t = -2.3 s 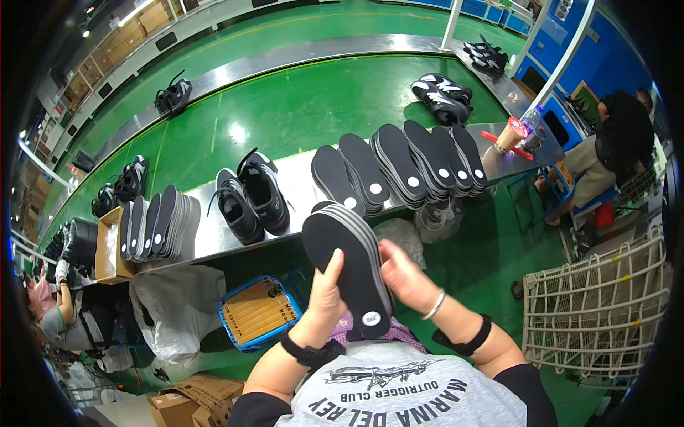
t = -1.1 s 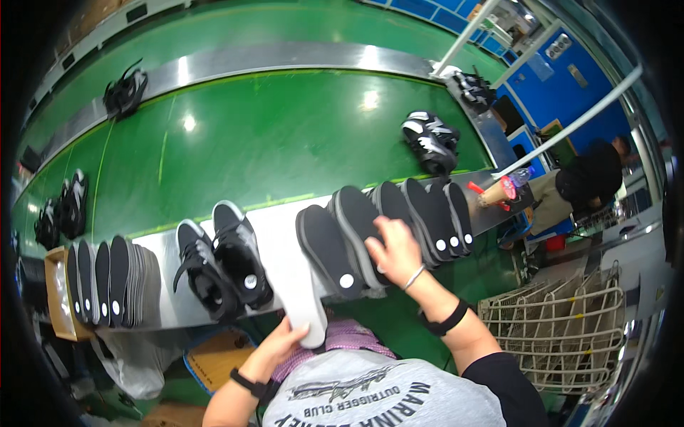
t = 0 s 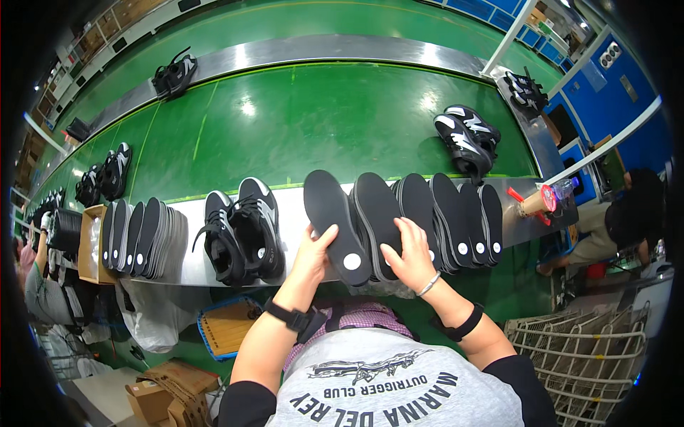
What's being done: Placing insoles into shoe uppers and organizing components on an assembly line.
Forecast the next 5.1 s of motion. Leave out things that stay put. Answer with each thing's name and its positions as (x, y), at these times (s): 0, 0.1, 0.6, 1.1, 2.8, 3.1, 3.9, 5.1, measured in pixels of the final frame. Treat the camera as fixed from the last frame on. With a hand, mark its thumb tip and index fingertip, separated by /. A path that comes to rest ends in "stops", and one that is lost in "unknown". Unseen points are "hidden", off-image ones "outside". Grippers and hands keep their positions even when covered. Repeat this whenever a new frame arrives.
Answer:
blue stool with wooden seat: (232, 327) (232, 327) (232, 327) (244, 329) (219, 311) (212, 314) (179, 309) (179, 309)
black and grey sneaker: (223, 238) (223, 238) (223, 238) (223, 238) (223, 238) (223, 238) (223, 238) (227, 217)
left hand: (337, 227)/(326, 221) (340, 227)/(326, 217) (310, 279)/(318, 281) (256, 339)/(272, 350) (199, 310)/(205, 321) (186, 305)/(190, 316) (215, 272)/(205, 257) (249, 248)/(235, 219)
right hand: (385, 249)/(399, 221) (383, 257)/(396, 227) (393, 253)/(403, 223) (418, 251)/(424, 222) (417, 238)/(431, 208) (425, 240)/(442, 210) (399, 251)/(410, 226) (254, 269)/(259, 243)

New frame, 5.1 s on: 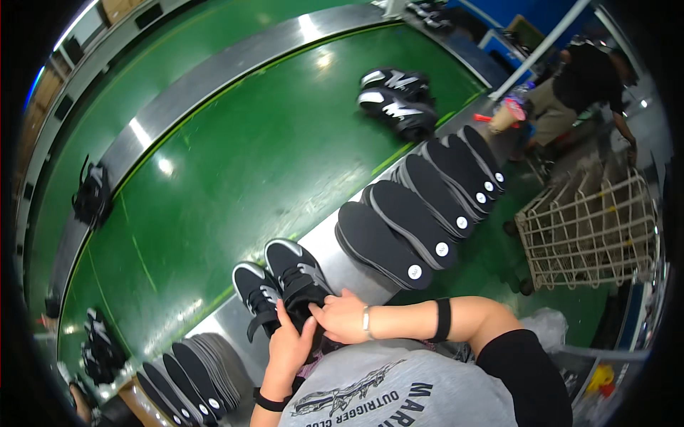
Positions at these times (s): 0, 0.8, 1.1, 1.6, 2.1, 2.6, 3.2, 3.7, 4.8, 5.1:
black and grey sneaker: (260, 302) (232, 264) (172, 259) (167, 276) stops
black and grey sneaker: (300, 283) (272, 261) (195, 238) (175, 244) stops
black and grey sneaker: (398, 112) (398, 112) (398, 112) (378, 115) (342, 145) (342, 145) (342, 145) (336, 137) (287, 307) (277, 309)
black and grey sneaker: (395, 84) (395, 84) (395, 84) (395, 84) (389, 94) (373, 89) (350, 113) (346, 109) (295, 279) (295, 279)
left hand: (313, 321)/(274, 302) (258, 290)/(242, 274) (182, 272)/(163, 258) (309, 302)/(269, 291) (307, 310)/(268, 298) (311, 302)/(271, 294) (316, 293)/(282, 286) unknown
right hand: (332, 334)/(316, 308) (314, 330)/(301, 307) (405, 145)/(406, 142) (395, 122)/(393, 115) (393, 115)/(398, 117) (379, 101)/(384, 106) (365, 88)/(366, 99) (354, 123)/(360, 114) (367, 257)/(373, 248) (325, 344)/(323, 333)

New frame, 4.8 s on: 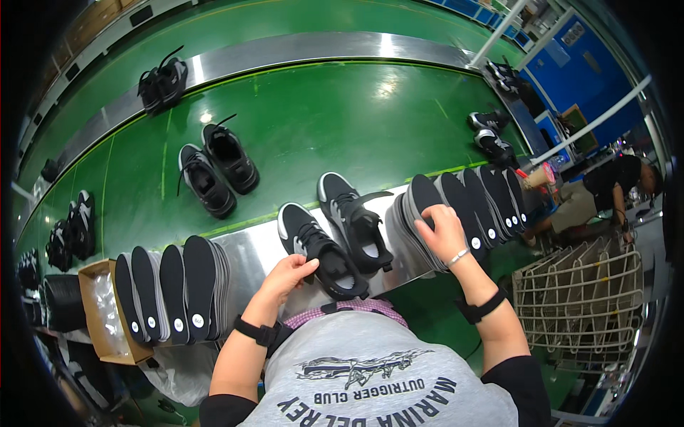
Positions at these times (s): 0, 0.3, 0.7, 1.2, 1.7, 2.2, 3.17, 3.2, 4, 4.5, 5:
black insole with pale underside: (430, 208) (430, 208) (430, 208) (430, 209) (353, 263) (337, 266) (327, 264) (328, 263) (273, 259) stops
black and grey sneaker: (322, 252) (313, 249) (313, 247) (319, 248) (319, 249) (320, 248) (317, 249) (317, 248) (271, 241) (264, 239) (264, 239)
black and grey sneaker: (355, 221) (355, 221) (355, 221) (355, 221) (355, 221) (355, 221) (355, 221) (355, 221) (349, 229) (332, 242) (339, 246)
black insole with pale underside: hidden hidden hidden hidden hidden hidden hidden hidden (463, 209) (461, 206) (429, 256)
left hand: (316, 262)/(312, 265) (303, 258)/(305, 261) (332, 283)/(323, 248) (327, 231)/(320, 231) (319, 224)/(319, 223) (320, 223)/(317, 223) (318, 224)/(317, 226) (318, 224)/(317, 226) (253, 214)/(236, 187) (353, 248)/(347, 240) (349, 227)/(343, 225)
right hand: (419, 223)/(426, 217) (346, 298)/(349, 287) (361, 262)/(371, 254) (424, 223)/(439, 212) (352, 283)/(357, 280) (361, 288)/(366, 276) (351, 295)/(349, 281) (352, 300)/(349, 282) (365, 282)/(373, 273) (453, 221)/(467, 208) (422, 251)/(420, 253)

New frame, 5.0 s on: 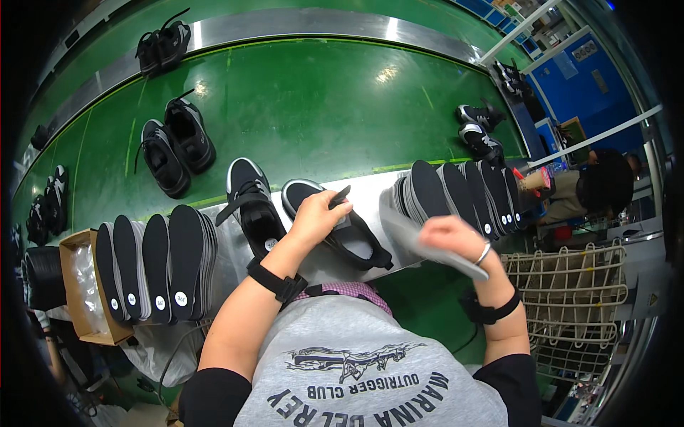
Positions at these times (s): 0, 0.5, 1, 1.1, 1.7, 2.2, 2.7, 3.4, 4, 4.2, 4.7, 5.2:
black and grey sneaker: (256, 211) (256, 211) (256, 211) (256, 211) (256, 211) (256, 211) (256, 211) (256, 211) (237, 178) (213, 121) (210, 135) (210, 135)
black and grey sneaker: (337, 225) (336, 231) (333, 229) (332, 231) (331, 231) (334, 232) (314, 227) (316, 220) (294, 194) (262, 132) (249, 122) (249, 122)
black and grey sneaker: (481, 144) (481, 144) (481, 144) (481, 144) (481, 144) (481, 144) (481, 144) (481, 144) (481, 144) (481, 144) (480, 145) (456, 134)
black insole with pale underside: (433, 244) (365, 250) (348, 242) (348, 244) (352, 244) (360, 251) (360, 251) hidden hidden hidden hidden hidden
small clear plastic film: hidden hidden hidden hidden hidden (351, 228) (355, 230) (85, 254) hidden hidden hidden hidden
left hand: (350, 207)/(342, 204) (354, 210)/(344, 205) (354, 210)/(343, 210) (353, 209)/(344, 209) (354, 209)/(344, 207) (356, 205)/(346, 207) (352, 216)/(333, 185) (90, 246)/(81, 241) (268, 202)/(262, 172) (238, 137)/(229, 107) (352, 257)/(325, 218) (357, 262)/(318, 223)
right hand: (424, 239)/(421, 241) (385, 275)/(387, 249) (361, 251)/(360, 250) (362, 256)/(361, 254) (372, 260)/(368, 254) (356, 234)/(351, 239) (366, 234)/(361, 240) (345, 274)/(342, 270) (333, 265)/(327, 245) (378, 243)/(375, 224) (482, 168)/(481, 164) (471, 152)/(464, 136)

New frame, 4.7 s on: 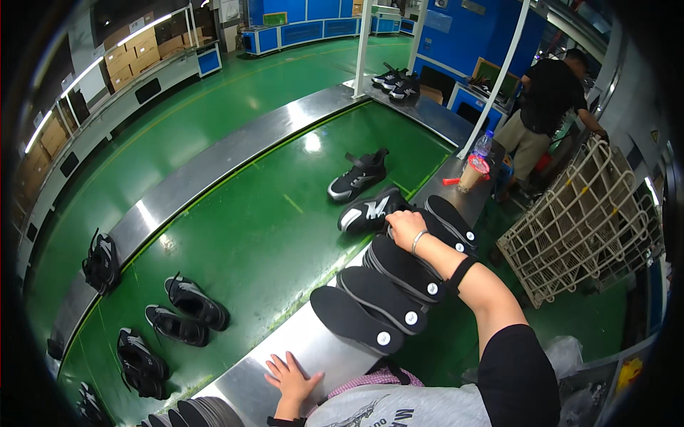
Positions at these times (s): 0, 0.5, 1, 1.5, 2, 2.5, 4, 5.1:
black and grey sneaker: (373, 212) (355, 208) (357, 207) (326, 209) (245, 326) (244, 384) (254, 391) (256, 389)
black and grey sneaker: (358, 177) (358, 177) (351, 178) (329, 176) (239, 281) (252, 374) (257, 375) (257, 375)
black insole with pale underside: (355, 319) (355, 319) (355, 319) (355, 319) (355, 319) (355, 319) (260, 412) (257, 410)
right hand: (394, 228)/(391, 223) (385, 207)/(368, 197) (373, 187)/(368, 183) (348, 191)/(350, 189) (279, 294)/(283, 291) (289, 389)/(293, 383) (290, 402)/(291, 396) (290, 390)/(292, 385)

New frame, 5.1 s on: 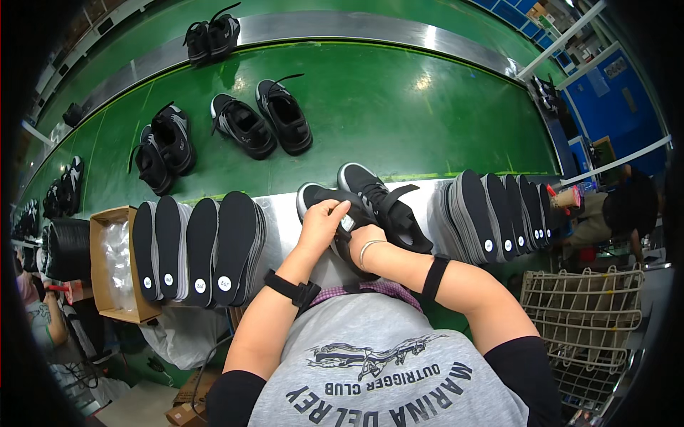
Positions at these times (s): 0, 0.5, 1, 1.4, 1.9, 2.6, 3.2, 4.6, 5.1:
black and grey sneaker: (337, 227) (342, 229) (343, 228) (328, 226) (328, 226) (311, 204) (304, 204) stops
black and grey sneaker: (383, 208) (383, 208) (383, 208) (383, 208) (383, 208) (383, 208) (369, 219) (367, 225) (369, 226)
black insole with pale underside: (351, 247) (356, 246) (352, 243) (352, 243) (352, 243) (321, 222) (306, 225) stops
black insole with pale underside: hidden hidden hidden hidden (495, 206) (500, 207) (493, 226) (383, 243) (386, 243)
small clear plastic film: hidden (348, 222) (351, 225) (372, 232) hidden hidden hidden hidden hidden
left hand: (347, 204)/(344, 213) (348, 203)/(344, 209) (351, 205)/(350, 212) (364, 212)/(353, 206) (103, 256)/(91, 264) (296, 254)/(309, 240) (378, 221)/(378, 202) (383, 205)/(376, 208) (380, 205)/(371, 207)
right hand: (359, 251)/(360, 248) (379, 278)/(376, 266) (354, 228)/(352, 236) (378, 238)/(374, 245) (427, 211)/(426, 203) (489, 215)/(498, 208) (496, 228)/(493, 235) (388, 256)/(388, 254) (405, 275)/(399, 258)

